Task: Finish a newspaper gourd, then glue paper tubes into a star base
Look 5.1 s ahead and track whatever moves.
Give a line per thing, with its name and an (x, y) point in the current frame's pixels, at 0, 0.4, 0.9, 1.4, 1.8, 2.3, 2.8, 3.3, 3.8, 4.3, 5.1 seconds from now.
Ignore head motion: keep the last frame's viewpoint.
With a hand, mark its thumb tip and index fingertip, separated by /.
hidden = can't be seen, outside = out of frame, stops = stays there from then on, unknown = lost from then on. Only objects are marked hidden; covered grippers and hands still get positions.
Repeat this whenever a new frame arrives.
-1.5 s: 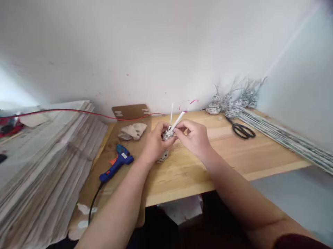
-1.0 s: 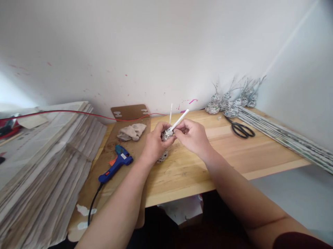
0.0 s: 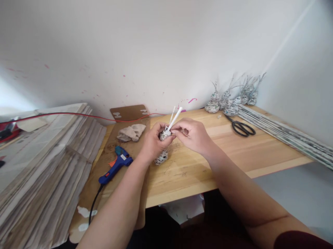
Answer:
woven newspaper gourd: (163, 147) (164, 153) (163, 155) (165, 155) (166, 157) (166, 157) (166, 157) (164, 152) stops
left hand: (174, 137)/(170, 129) (181, 143)/(174, 133) (179, 145)/(173, 134) (180, 145)/(172, 136) (182, 149)/(174, 139) (182, 150)/(175, 138) (176, 135)/(179, 124) (169, 128)/(171, 127) (167, 125)/(166, 129) stops
right hand: (174, 131)/(171, 131) (177, 134)/(171, 133) (174, 134)/(174, 134) (176, 135)/(175, 137) (178, 138)/(178, 141) (176, 137)/(170, 134) (173, 138)/(169, 127) (187, 123)/(183, 113) (172, 130)/(171, 126) (171, 131)/(167, 130) (170, 131)/(167, 129)

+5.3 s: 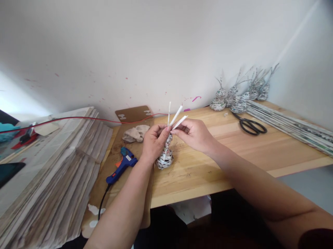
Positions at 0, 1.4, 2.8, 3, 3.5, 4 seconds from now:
left hand: (172, 128)/(170, 130) (177, 134)/(180, 132) (170, 130)/(175, 128) (172, 132)/(180, 132) (173, 134)/(170, 123) (170, 131)/(168, 130)
right hand: (171, 131)/(171, 130) (174, 138)/(176, 140) (173, 134)/(179, 139) (172, 131)/(174, 136) (173, 133)/(173, 136) (170, 136)/(167, 132)

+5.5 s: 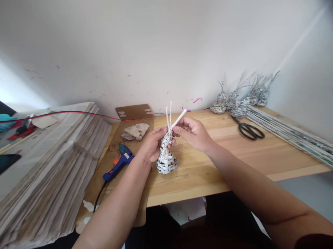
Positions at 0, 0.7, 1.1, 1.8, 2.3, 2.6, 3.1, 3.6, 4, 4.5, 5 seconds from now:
woven newspaper gourd: (166, 154) (169, 155) (167, 153) (165, 150) (169, 143) (173, 144) (173, 143) (173, 142) (175, 142) (178, 148) (175, 147)
left hand: (171, 128)/(171, 131) (176, 132)/(170, 131) (172, 129)/(167, 132) (164, 123)/(163, 127) (164, 122)/(166, 125) (169, 130)/(172, 127) (172, 129)/(171, 125) (175, 133)/(174, 125) (174, 132)/(175, 124) (175, 130)/(174, 126) (167, 126)/(165, 126)
right hand: (172, 128)/(174, 128) (174, 130)/(172, 133) (175, 133)/(175, 136) (161, 146)/(168, 133) (167, 141)/(169, 132) (173, 142)/(172, 130) (172, 128)/(172, 128) (173, 131)/(174, 129) (175, 129)/(175, 129) (176, 128)/(177, 132) (168, 140)/(169, 129)

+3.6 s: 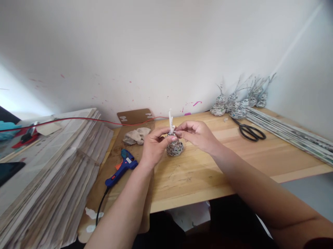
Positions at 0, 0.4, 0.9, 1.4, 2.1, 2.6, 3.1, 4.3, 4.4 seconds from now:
woven newspaper gourd: (175, 145) (176, 145) (180, 151) (177, 151) (172, 154) (173, 147) (174, 154) (169, 158) (169, 158)
left hand: (176, 137)/(175, 129) (176, 136)/(176, 128) (176, 134)/(176, 130) (168, 130)/(166, 130) (166, 127)/(163, 133) (163, 127)/(163, 129) (165, 128)/(164, 132) stops
right hand: (175, 134)/(175, 132) (176, 133)/(176, 133) (177, 132)/(179, 135) (170, 143)/(170, 133) (166, 143)/(169, 133) (164, 144)/(167, 137) (165, 146)/(165, 145) (160, 143)/(166, 148) (160, 142)/(165, 147)

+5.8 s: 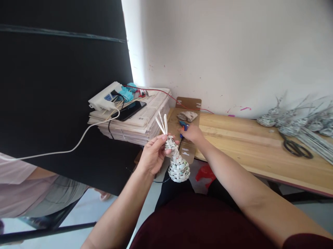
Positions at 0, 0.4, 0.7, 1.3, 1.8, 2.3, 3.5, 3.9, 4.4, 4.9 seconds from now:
woven newspaper gourd: (176, 162) (179, 164) (178, 168) (183, 175) (183, 177) (183, 178) (183, 182) (183, 183) (174, 179) (166, 178)
blue hot glue gun: (185, 126) (189, 126) (201, 135) (227, 162) (220, 164) (217, 165) (214, 166) (213, 166) (202, 135) (186, 129)
left hand: (169, 136)/(170, 136) (170, 139)/(172, 136) (169, 142)/(172, 138) (177, 147)/(180, 146) (178, 149)/(180, 148) (179, 150)/(180, 148) (174, 150)/(177, 148) (174, 151)/(175, 148) (165, 152)/(167, 148) (158, 153)/(159, 149)
right hand: (179, 129)/(186, 130) (185, 132)/(188, 134) (202, 142)/(197, 142) (223, 175)/(221, 180) (216, 177)/(214, 170) (213, 176)/(217, 173) (213, 174)/(216, 175) (211, 173)/(215, 173) (199, 137)/(198, 142) (186, 127)/(185, 127)

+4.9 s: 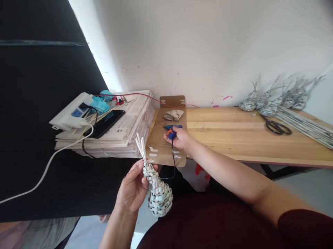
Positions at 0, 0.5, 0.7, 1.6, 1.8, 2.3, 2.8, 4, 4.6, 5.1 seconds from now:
woven newspaper gourd: (158, 192) (166, 193) (175, 196) (197, 198) (197, 198) (196, 193) (194, 187) (210, 196) (205, 181) (208, 192)
left hand: (145, 166)/(145, 160) (153, 162)/(153, 160) (162, 161)/(163, 158) (188, 168)/(184, 160) (190, 166)/(185, 158) (195, 167)/(188, 159) (197, 166)/(191, 155) (222, 189)/(211, 166) (215, 181)/(210, 172) (218, 183)/(213, 173)
right hand: (173, 128)/(171, 128) (169, 151)/(167, 153) (176, 165)/(172, 163) (202, 167)/(201, 170) (203, 165)/(200, 169) (204, 164)/(202, 170) (200, 164)/(197, 168) (211, 170)/(212, 168) (220, 176)/(218, 174) (217, 177)/(215, 173)

